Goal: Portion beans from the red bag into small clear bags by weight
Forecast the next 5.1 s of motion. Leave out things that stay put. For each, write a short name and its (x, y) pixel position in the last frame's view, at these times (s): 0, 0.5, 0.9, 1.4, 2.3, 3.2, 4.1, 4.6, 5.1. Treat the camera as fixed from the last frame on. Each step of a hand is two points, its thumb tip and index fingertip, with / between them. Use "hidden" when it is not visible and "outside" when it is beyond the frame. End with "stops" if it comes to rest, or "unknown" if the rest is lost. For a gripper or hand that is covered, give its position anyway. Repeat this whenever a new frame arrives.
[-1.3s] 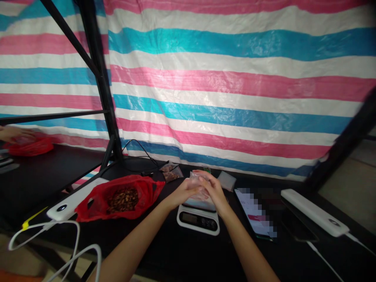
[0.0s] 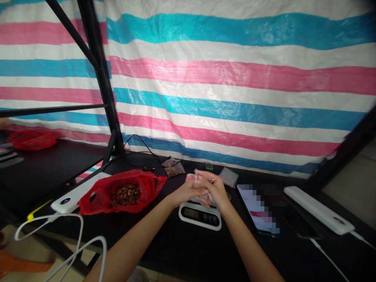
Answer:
small clear zip bag: (200, 186) (200, 187) (200, 187) (200, 185) (206, 189) (208, 185) (204, 172) (223, 164) (228, 176)
left hand: (210, 193)/(212, 191) (210, 192)/(214, 190) (211, 192)/(213, 192) (209, 193)/(212, 194) (210, 206)/(217, 203) (205, 202)/(209, 207) (199, 186)/(199, 194) (193, 174)/(198, 181) (175, 178)/(173, 171)
right hand: (198, 176)/(195, 172) (199, 176)/(195, 171) (200, 176)/(196, 171) (199, 176)/(195, 171) (208, 176)/(201, 177) (212, 172)/(211, 169) (215, 170)/(212, 171) (232, 160)/(231, 162) (236, 166)/(240, 167)

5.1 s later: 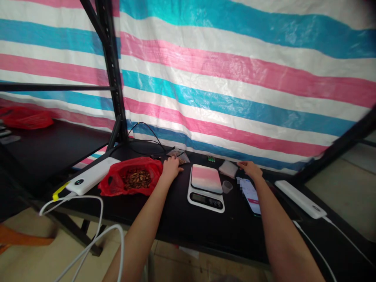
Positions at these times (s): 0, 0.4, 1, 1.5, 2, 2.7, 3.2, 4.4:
small clear zip bag: (182, 158) (181, 157) (212, 156) (211, 171) (204, 170) (198, 172) (157, 166) (131, 163)
left hand: (182, 167)/(179, 160) (182, 164)/(179, 159) (202, 158)/(205, 159) (205, 167)/(202, 167) (206, 162)/(200, 166) (199, 165)/(197, 170) (160, 161)/(160, 163) (132, 157)/(134, 155)
right hand: (237, 160)/(240, 161) (224, 150)/(221, 148) (211, 157)/(210, 150) (209, 168)/(207, 158) (202, 166)/(204, 169) (199, 168)/(199, 174) (163, 156)/(165, 163) (145, 155)/(143, 151)

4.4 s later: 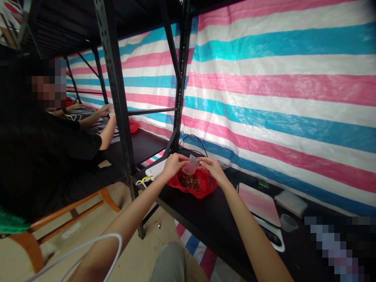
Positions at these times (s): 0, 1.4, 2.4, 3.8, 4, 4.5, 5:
small clear zip bag: (191, 165) (192, 171) (245, 183) (266, 176) stops
left hand: (189, 162)/(189, 160) (195, 163)/(192, 169) (251, 188)/(248, 188) (263, 184)/(260, 186) (264, 186)/(259, 185) (258, 182)/(256, 183) (257, 180)/(257, 182)
right hand: (200, 162)/(197, 158) (199, 161)/(196, 157) (247, 169)/(243, 168) (273, 191)/(271, 192) stops

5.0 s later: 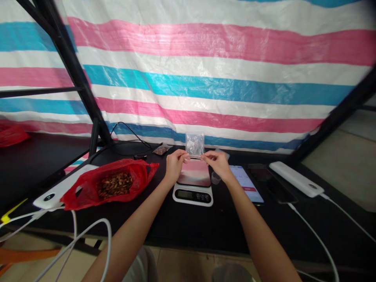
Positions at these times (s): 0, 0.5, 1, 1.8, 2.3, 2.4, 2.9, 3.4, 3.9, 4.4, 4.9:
small clear zip bag: (194, 146) (194, 146) (194, 146) (196, 154) (194, 149) (195, 148) (198, 147) (218, 155) stops
small clear zip bag: (162, 149) (162, 149) (162, 149) (162, 149) (162, 149) (162, 149) (162, 149) (162, 149) (166, 149) (170, 145) (194, 153)
left hand: (188, 154)/(189, 155) (193, 157)/(192, 157) (193, 157)/(192, 159) (195, 160)/(196, 161) (196, 158)/(196, 160) (195, 158)/(196, 161) (190, 155)/(193, 161) (169, 157)/(170, 149) (164, 153)/(165, 148) (170, 147)/(171, 145) (183, 150)/(189, 154)
right hand: (201, 156)/(201, 159) (201, 158)/(200, 159) (201, 158)/(200, 160) (198, 158)/(196, 159) (200, 157)/(198, 156) (200, 156)/(199, 156) (203, 154)/(205, 151) (224, 153)/(225, 153) (223, 160)/(225, 162) (216, 148)/(217, 151) (201, 155)/(200, 151)

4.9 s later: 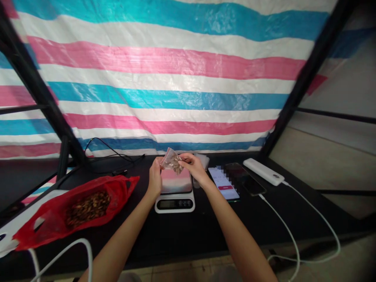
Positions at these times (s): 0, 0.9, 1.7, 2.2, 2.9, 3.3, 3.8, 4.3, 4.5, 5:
small clear zip bag: (172, 161) (169, 170) (178, 172) (175, 173) (175, 176) (175, 176) (172, 175) (170, 178) (166, 174) (115, 186)
left hand: (161, 159)/(168, 163) (171, 164)/(169, 169) (179, 172)/(176, 174) (178, 171)/(176, 173) (178, 172)/(179, 176) (178, 176)/(178, 177) (179, 180)/(173, 182) (175, 171)/(174, 180) (166, 169)/(164, 177) (123, 175)/(130, 180)
right hand: (178, 162)/(178, 158) (177, 163)/(178, 161) (176, 164)/(176, 173) (175, 165)/(176, 171) (176, 169)/(178, 175) (175, 167)/(177, 173) (174, 176)/(175, 176) (175, 171)/(176, 174) (174, 171)/(176, 175) (133, 178)/(138, 172)

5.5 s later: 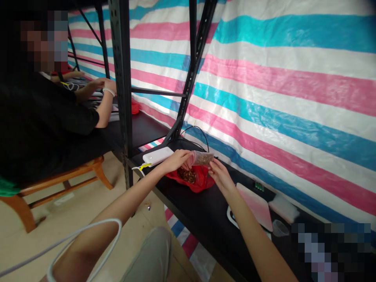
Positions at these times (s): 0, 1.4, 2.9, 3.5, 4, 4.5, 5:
small clear zip bag: (200, 159) (190, 160) (195, 160) (196, 159) (198, 157) (198, 152) (195, 155)
left hand: (193, 154)/(197, 159) (190, 153)/(192, 155) (193, 165)/(193, 165) (192, 160)/(191, 157) (189, 159)/(187, 159) (187, 157)/(185, 158) (197, 158)/(197, 146)
right hand: (209, 163)/(209, 159) (200, 155)/(198, 153) (201, 157)/(199, 154) (198, 161)/(198, 160) (198, 160)/(197, 158) (194, 162)/(194, 162) (193, 166)/(192, 165)

